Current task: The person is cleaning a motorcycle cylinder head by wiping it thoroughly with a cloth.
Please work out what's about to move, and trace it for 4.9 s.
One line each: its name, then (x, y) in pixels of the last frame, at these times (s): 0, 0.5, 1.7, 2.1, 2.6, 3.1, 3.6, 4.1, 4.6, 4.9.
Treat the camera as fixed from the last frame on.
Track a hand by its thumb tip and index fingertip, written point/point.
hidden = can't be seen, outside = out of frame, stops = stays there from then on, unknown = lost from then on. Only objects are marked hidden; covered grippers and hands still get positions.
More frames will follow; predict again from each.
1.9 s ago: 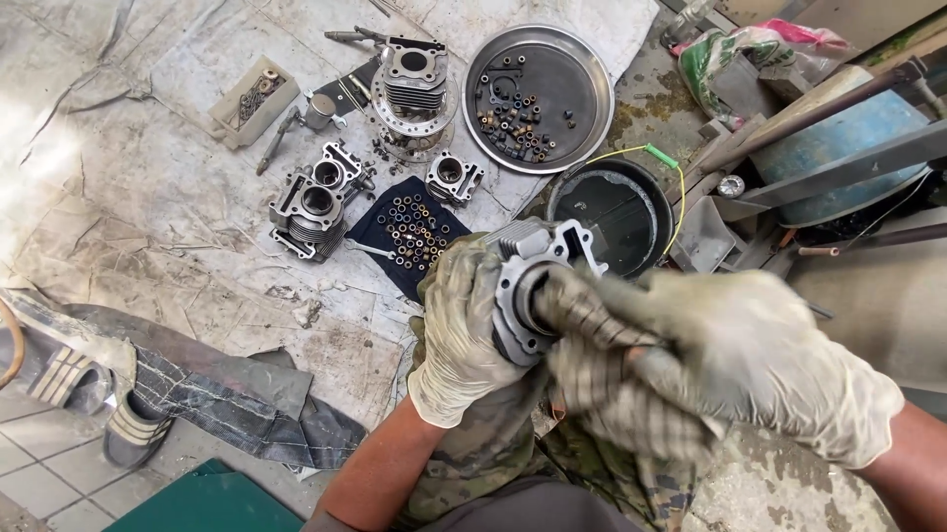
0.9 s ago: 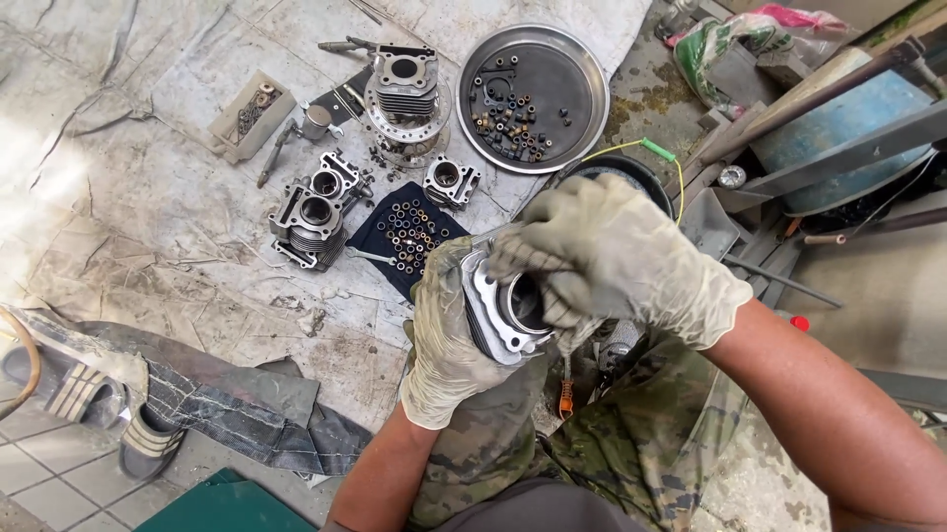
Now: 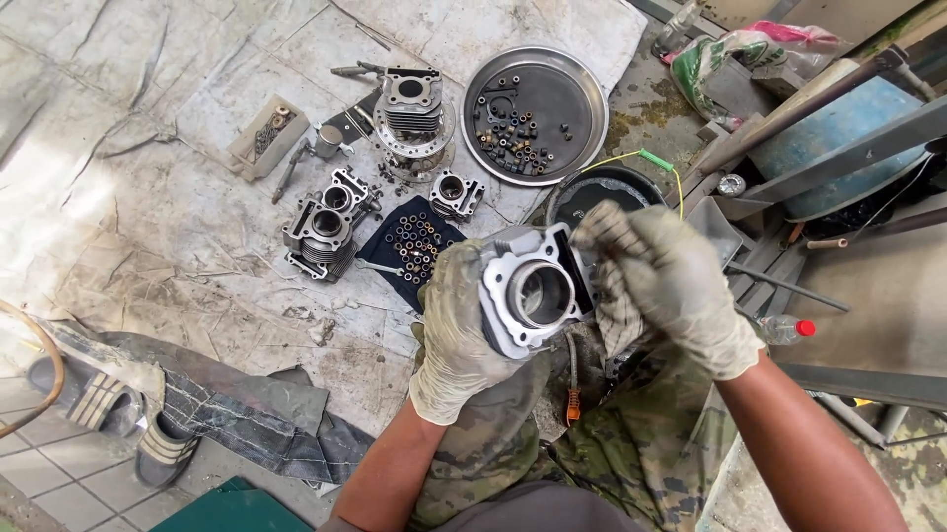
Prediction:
finned silver engine cylinder: (530, 291) (503, 297) (450, 235) (498, 263) (524, 277) (526, 286) (548, 311) (534, 309) (534, 305) (525, 300)
checkered cloth: (614, 278) (542, 251) (616, 307) (577, 342) (635, 407) (588, 421) (547, 434) (595, 509) (576, 474) (630, 454)
left hand: (546, 318)/(483, 266) (533, 328)/(462, 250) (377, 255)/(402, 222) (426, 306)/(447, 255) (443, 307)/(475, 261) (448, 331)/(467, 284) (466, 314)/(464, 254) (452, 322)/(439, 264) (473, 332)/(466, 275) (442, 320)/(472, 281)
right hand: (616, 250)/(610, 230) (558, 290)/(549, 234) (628, 323)/(623, 303) (574, 369)/(577, 348) (653, 397)/(637, 379) (547, 409)/(561, 362) (552, 387)/(543, 363) (593, 424)/(563, 409) (589, 417)/(568, 366) (652, 417)/(658, 376)

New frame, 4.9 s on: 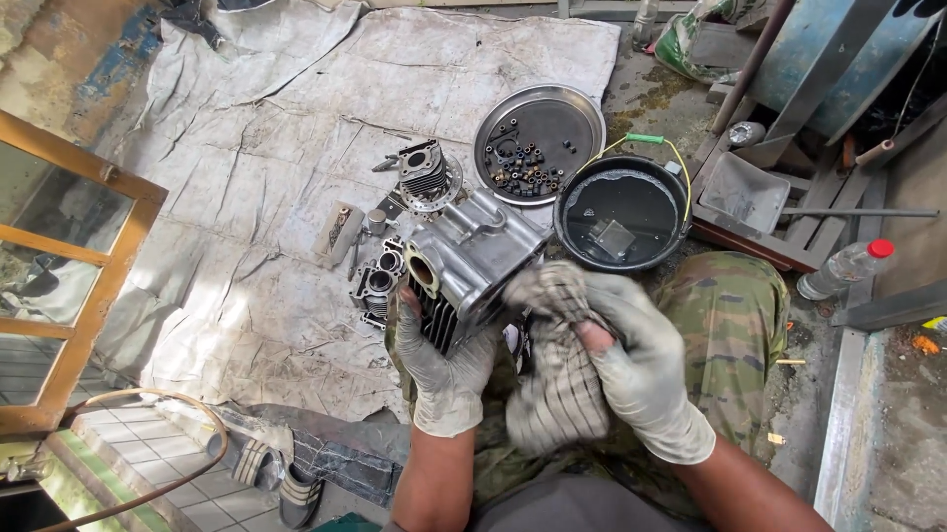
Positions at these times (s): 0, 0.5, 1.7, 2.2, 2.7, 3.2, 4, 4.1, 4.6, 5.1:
finned silver engine cylinder: (466, 266) (474, 269) (475, 274) (486, 279) (474, 270) (493, 292) (488, 294) (482, 285) (465, 293) (468, 298)
checkered cloth: (555, 359) (511, 401) (510, 422) (571, 424) (583, 299) (524, 409) (490, 454) (562, 378) (466, 440) (586, 346)
left hand: (398, 292)/(421, 262) (413, 290)/(421, 268) (417, 298)/(427, 275) (420, 307)/(453, 265) (421, 295)/(435, 264) (423, 329)/(444, 298) (422, 324)/(432, 274) (418, 319)/(421, 274) (408, 329)/(427, 283) (394, 325)/(402, 285)
right hand: (567, 324)/(563, 288) (494, 328)/(483, 319) (508, 350)/(487, 313) (595, 369)/(575, 331) (535, 324)/(511, 310) (514, 365)/(502, 345) (514, 369)/(485, 326) (510, 358)/(484, 314) (522, 386)/(479, 332) (508, 354)/(483, 338)

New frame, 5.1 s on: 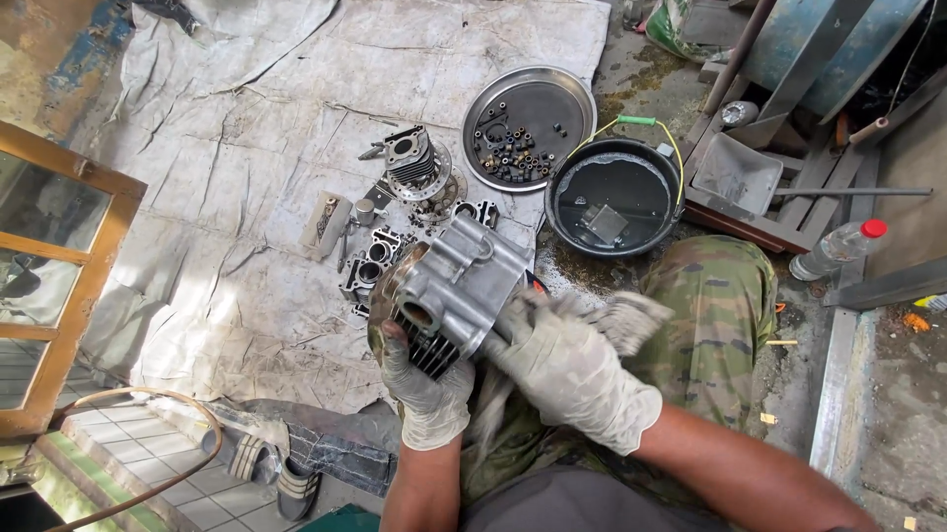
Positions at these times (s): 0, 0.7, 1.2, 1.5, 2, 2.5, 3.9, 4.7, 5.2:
finned silver engine cylinder: (456, 291) (456, 298) (463, 303) (496, 310) (517, 284) (518, 273) (556, 289) (502, 268) (533, 238)
checkered cloth: (577, 337) (510, 431) (553, 397) (546, 413) (560, 397) (577, 276) (590, 373) hidden hidden
left hand: (379, 323)/(387, 280) (396, 309)/(406, 270) (407, 330)/(404, 293) (410, 336)/(403, 297) (452, 337)/(428, 276) (531, 329)/(501, 260) (497, 297)/(466, 239) (503, 312)/(486, 253) (508, 260)/(516, 237)
right hand: (498, 347)/(472, 332) (526, 363)/(501, 337) (565, 321)/(553, 299) (565, 315)/(535, 296) (564, 296)/(559, 283) (606, 310)/(581, 258) (599, 358)/(636, 280) unknown

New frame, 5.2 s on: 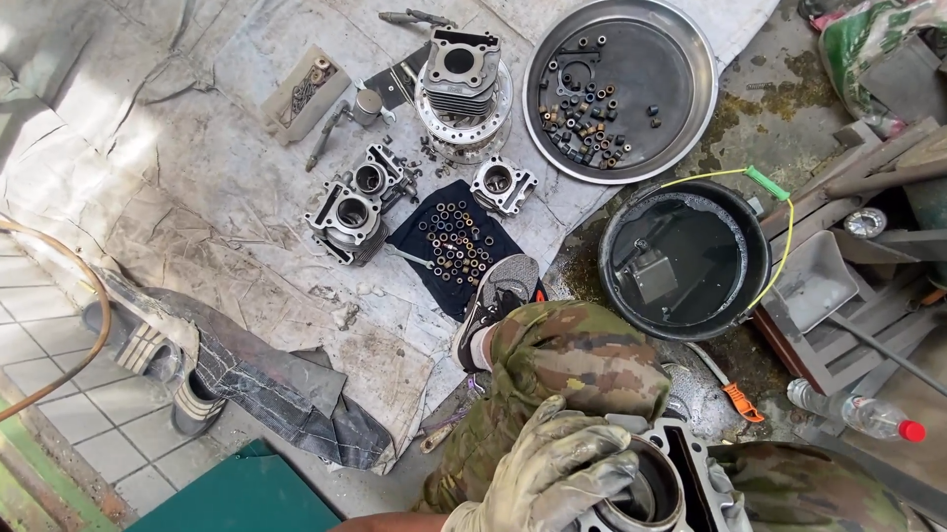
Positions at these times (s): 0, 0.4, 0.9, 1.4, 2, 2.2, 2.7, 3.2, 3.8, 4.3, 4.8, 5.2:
finned silver engine cylinder: (654, 485) outside (567, 469) (564, 478) (573, 494) (562, 471) (541, 475) (540, 496) (599, 495) (611, 461) (577, 481) (551, 497)
checkered cloth: hidden hidden outside outside outside outside (599, 447) (578, 458) outside (653, 459) (637, 476) (586, 501)
left hand: (600, 485)/(624, 455) outside/(607, 486) (536, 506)/(529, 347) (550, 441)/(528, 364) outside/(572, 446) outside/(552, 403) (560, 499)/(537, 386) (559, 499)/(533, 394) (595, 531)/(596, 412) (620, 501)/(630, 421) (603, 494)/(634, 431) (560, 500)/(581, 412)

